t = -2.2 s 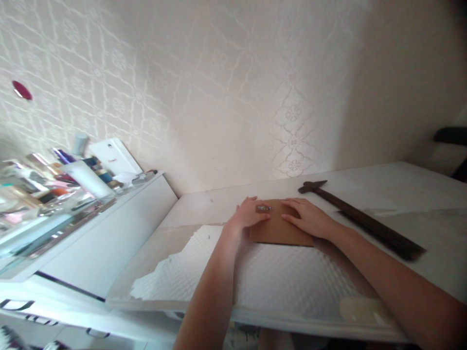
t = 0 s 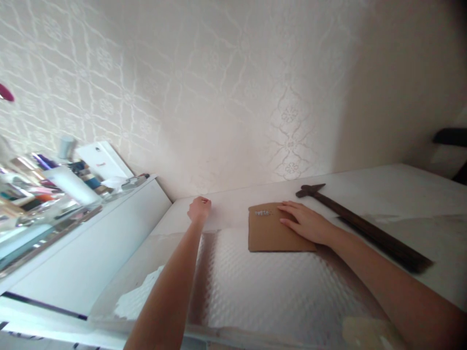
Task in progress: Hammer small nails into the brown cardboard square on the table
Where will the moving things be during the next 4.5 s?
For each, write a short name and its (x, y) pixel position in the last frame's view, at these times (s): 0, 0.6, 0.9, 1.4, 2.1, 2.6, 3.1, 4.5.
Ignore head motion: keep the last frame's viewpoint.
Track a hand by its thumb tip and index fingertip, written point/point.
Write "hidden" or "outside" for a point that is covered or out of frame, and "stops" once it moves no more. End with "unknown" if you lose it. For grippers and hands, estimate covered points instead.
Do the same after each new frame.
hammer with dark wooden handle: (349, 216) (349, 216) (349, 216) (349, 216) (349, 216) (349, 216) (349, 216) (324, 207)
small metal nail: hidden (260, 202) (264, 205) (267, 209) (269, 213) stops
left hand: (208, 204)/(208, 204) (264, 199)/(267, 195) (266, 203)/(269, 202) (268, 205)/(272, 205) (270, 212)/(274, 211) (270, 213)/(273, 212) (269, 213)/(274, 213) (263, 208)/(269, 208)
right hand: (282, 219)/(278, 209) (282, 219)/(278, 209) (282, 220)/(278, 210) (282, 221)/(277, 211) (282, 222)/(276, 211) (282, 222)/(277, 211) (282, 222)/(276, 212) (305, 203)/(289, 193)

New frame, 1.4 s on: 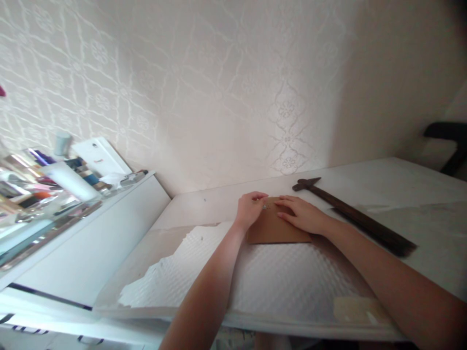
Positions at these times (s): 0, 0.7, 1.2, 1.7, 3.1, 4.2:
hammer with dark wooden handle: (342, 207) (342, 207) (342, 207) (342, 207) (317, 197) (317, 196)
right hand: (279, 214)/(273, 204) (279, 214)/(273, 204) (279, 214)/(273, 204) (279, 214)/(273, 205) (300, 195)/(285, 186) (300, 196)/(283, 188)

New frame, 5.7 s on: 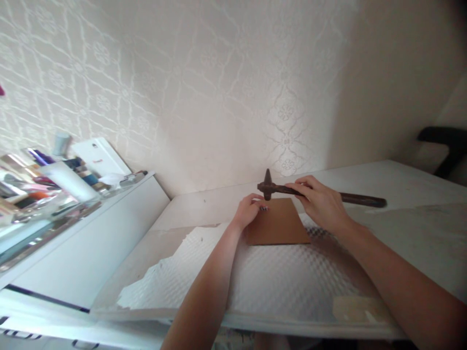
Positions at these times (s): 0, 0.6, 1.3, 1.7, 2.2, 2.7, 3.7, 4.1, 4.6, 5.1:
hammer with dark wooden handle: (318, 195) (317, 197) (317, 196) (318, 197) (314, 197) (307, 201) stops
right hand: (300, 194)/(285, 186) (298, 196)/(284, 189) (299, 197)/(283, 189) (300, 196)/(284, 188) (298, 196)/(282, 188) (295, 200)/(277, 192) stops

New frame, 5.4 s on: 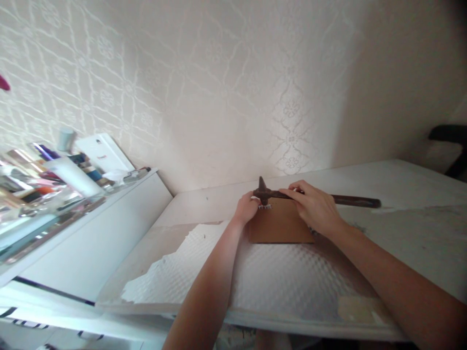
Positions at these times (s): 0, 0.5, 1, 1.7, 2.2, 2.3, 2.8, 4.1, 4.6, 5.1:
hammer with dark wooden handle: (313, 198) (317, 197) (343, 205) stops
small metal nail: (208, 198) (208, 198) (208, 198) (208, 198) hidden hidden hidden hidden (266, 196) (271, 200)
left hand: (257, 201)/(263, 198) (258, 203)/(262, 197) (243, 197)/(247, 195) (232, 198)/(232, 194) (206, 195)/(202, 196) (206, 197)/(204, 198) (216, 194)/(216, 194) unknown
right hand: (300, 199)/(281, 191) (301, 196)/(285, 187) (323, 194)/(321, 182) (280, 209)/(277, 200) stops

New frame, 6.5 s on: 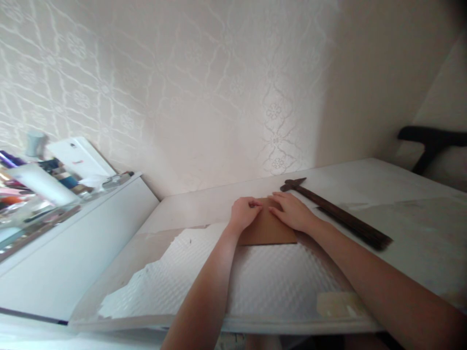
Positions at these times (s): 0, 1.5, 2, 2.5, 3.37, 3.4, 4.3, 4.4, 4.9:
hammer with dark wooden handle: (327, 206) (307, 195) (305, 196) (306, 194) (307, 194) (308, 194) (306, 194) (307, 194) (303, 196)
left hand: (260, 207)/(262, 206) (258, 208)/(257, 201) (257, 210)/(258, 201) (257, 210)/(258, 201) (257, 210)/(258, 201) (257, 209)/(258, 201) (257, 209)/(258, 201) (257, 209)/(258, 201) (253, 216)/(259, 200)
right hand: (271, 207)/(268, 198) (287, 192)/(274, 185) (287, 195)/(271, 189) (288, 194)/(272, 188) (287, 194)/(273, 189) (287, 194)/(273, 188) (286, 194)/(272, 189) (287, 193)/(274, 188) (283, 197)/(270, 193)

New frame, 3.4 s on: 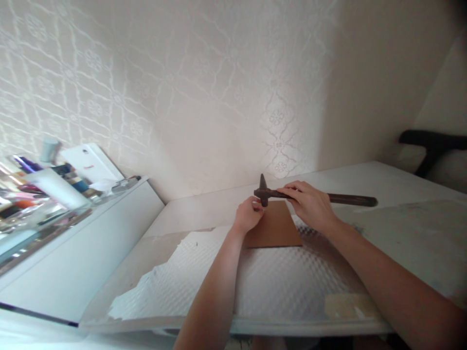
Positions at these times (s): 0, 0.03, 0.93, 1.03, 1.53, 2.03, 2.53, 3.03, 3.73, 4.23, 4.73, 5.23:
hammer with dark wooden handle: (312, 196) (312, 196) (310, 197) (312, 197) (308, 198) (310, 196) (319, 198) (340, 203) (396, 170) (397, 184) stops
brown cardboard square: (270, 226) (270, 226) (270, 226) (270, 226) (270, 226) (270, 226) (270, 226) (275, 218) (274, 218) (276, 219) (320, 209) (355, 198)
left hand: (262, 212)/(262, 204) (261, 212)/(262, 204) (261, 212)/(262, 204) (261, 212)/(263, 204) (258, 218)/(264, 203) (258, 220)/(259, 202) (258, 230)/(246, 207) (264, 225)/(251, 203) (267, 223)/(251, 202) (267, 223)/(251, 203) (311, 218)/(288, 195) (354, 202)/(324, 184)
right hand: (292, 197)/(277, 192) (292, 196)/(278, 191) (291, 197)/(277, 192) (291, 196)/(278, 191) (288, 199)/(275, 196) (292, 195)/(280, 189) (298, 193)/(290, 182) (321, 193)/(319, 183) (366, 165)/(371, 163) (364, 189)/(358, 178) (377, 192)/(370, 177) (382, 188)/(375, 173)

